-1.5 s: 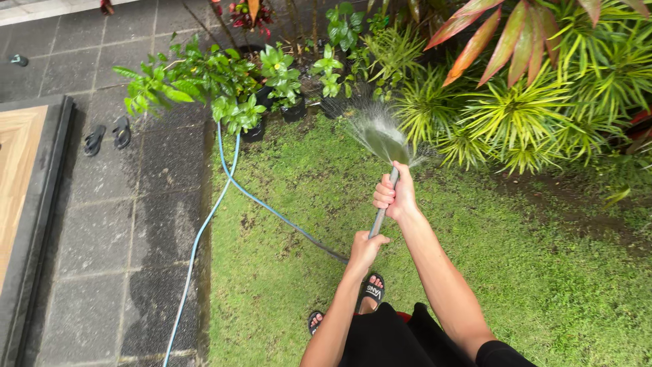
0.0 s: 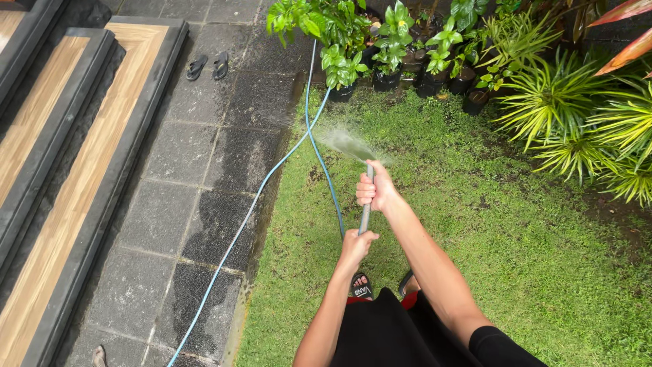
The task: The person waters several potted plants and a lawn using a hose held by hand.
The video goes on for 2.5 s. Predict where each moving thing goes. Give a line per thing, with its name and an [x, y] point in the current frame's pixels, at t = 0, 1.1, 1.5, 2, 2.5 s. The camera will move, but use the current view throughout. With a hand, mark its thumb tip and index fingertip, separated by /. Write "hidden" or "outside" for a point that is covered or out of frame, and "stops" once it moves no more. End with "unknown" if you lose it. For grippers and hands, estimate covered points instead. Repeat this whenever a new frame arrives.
blue and gray garden hose: [365, 216] [369, 209] [406, 210] [441, 212] [456, 210]
left hand: [376, 235]/[367, 241] [378, 228]/[370, 232] [410, 231]/[400, 234] [442, 233]/[431, 235] [454, 230]/[444, 231]
right hand: [369, 160]/[374, 182] [379, 152]/[382, 174] [429, 154]/[426, 177] [470, 161]/[466, 183] [497, 162]/[487, 184]

